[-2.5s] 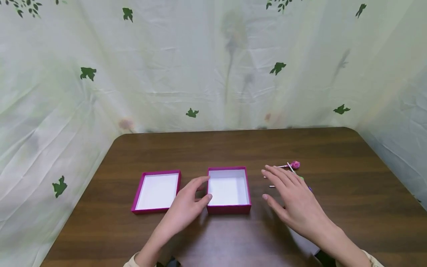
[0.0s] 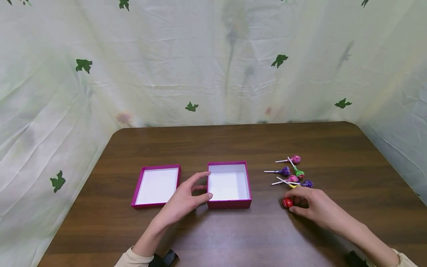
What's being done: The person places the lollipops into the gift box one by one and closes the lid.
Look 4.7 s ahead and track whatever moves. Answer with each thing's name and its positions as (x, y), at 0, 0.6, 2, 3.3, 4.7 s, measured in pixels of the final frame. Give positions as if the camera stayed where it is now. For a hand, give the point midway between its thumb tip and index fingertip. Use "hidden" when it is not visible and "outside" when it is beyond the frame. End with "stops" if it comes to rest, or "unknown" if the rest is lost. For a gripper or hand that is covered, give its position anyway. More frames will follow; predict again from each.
red lollipop: (289, 202) (285, 198) (268, 184) (233, 177) (214, 178)
right hand: (279, 204) (276, 200) (259, 186) (224, 179) (207, 180)

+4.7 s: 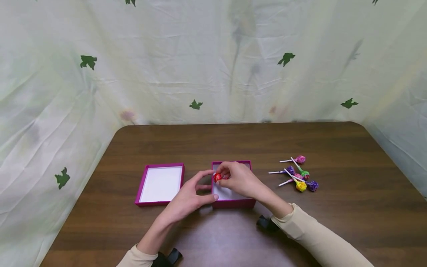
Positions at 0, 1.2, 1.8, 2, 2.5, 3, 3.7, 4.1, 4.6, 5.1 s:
yellow lollipop: (300, 185) (300, 185) (300, 185) (300, 185) (300, 185) (300, 185) (300, 185) (301, 185) (296, 190) (292, 191)
right hand: (211, 179) (212, 178) (215, 175) (219, 177) (233, 182) (259, 186) (286, 189) (285, 186) (287, 190) (284, 192)

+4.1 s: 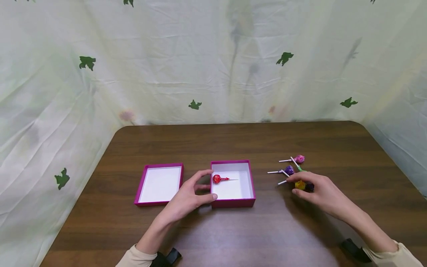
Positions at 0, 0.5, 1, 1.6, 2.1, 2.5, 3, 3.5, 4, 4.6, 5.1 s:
yellow lollipop: (300, 185) (295, 190) (290, 191) (282, 188) (278, 187) (275, 185) (267, 181) (256, 177) (249, 176) (238, 173) (230, 173)
right hand: (284, 186) (286, 189) (283, 192) (275, 191) (271, 189) (267, 187) (259, 182) (249, 178) (241, 176) (230, 174) (222, 175)

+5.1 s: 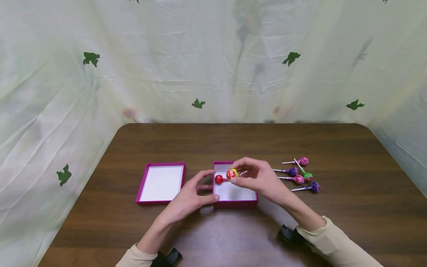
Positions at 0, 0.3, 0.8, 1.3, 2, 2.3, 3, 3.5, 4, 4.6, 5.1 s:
yellow lollipop: (234, 174) (229, 178) (222, 181) stops
right hand: (225, 176) (219, 180) (215, 184) (212, 186) (212, 182) (212, 183) (216, 181) (228, 183) (253, 183) (285, 182) (298, 179)

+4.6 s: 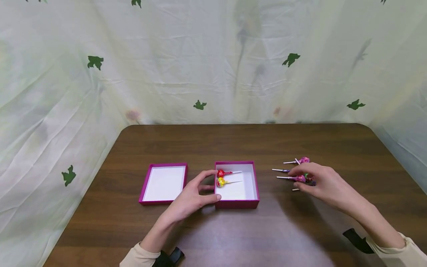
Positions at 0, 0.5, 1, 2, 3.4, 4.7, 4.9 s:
green lollipop: (308, 177) (308, 177) (308, 177) (305, 174) (285, 169) (248, 171) (244, 172)
right hand: (286, 181) (299, 178) (300, 177) (296, 175) (276, 171) (241, 174) (235, 175)

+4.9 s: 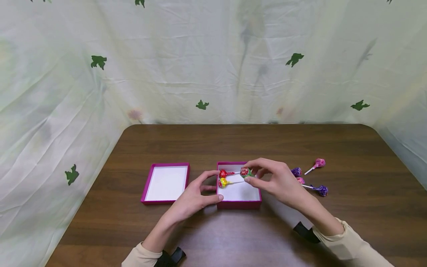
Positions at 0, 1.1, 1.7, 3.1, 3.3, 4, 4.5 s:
green lollipop: (247, 173) (227, 184) (224, 188) stops
right hand: (238, 176) (221, 188) (217, 189) (221, 186) (227, 186) (265, 186) (297, 189)

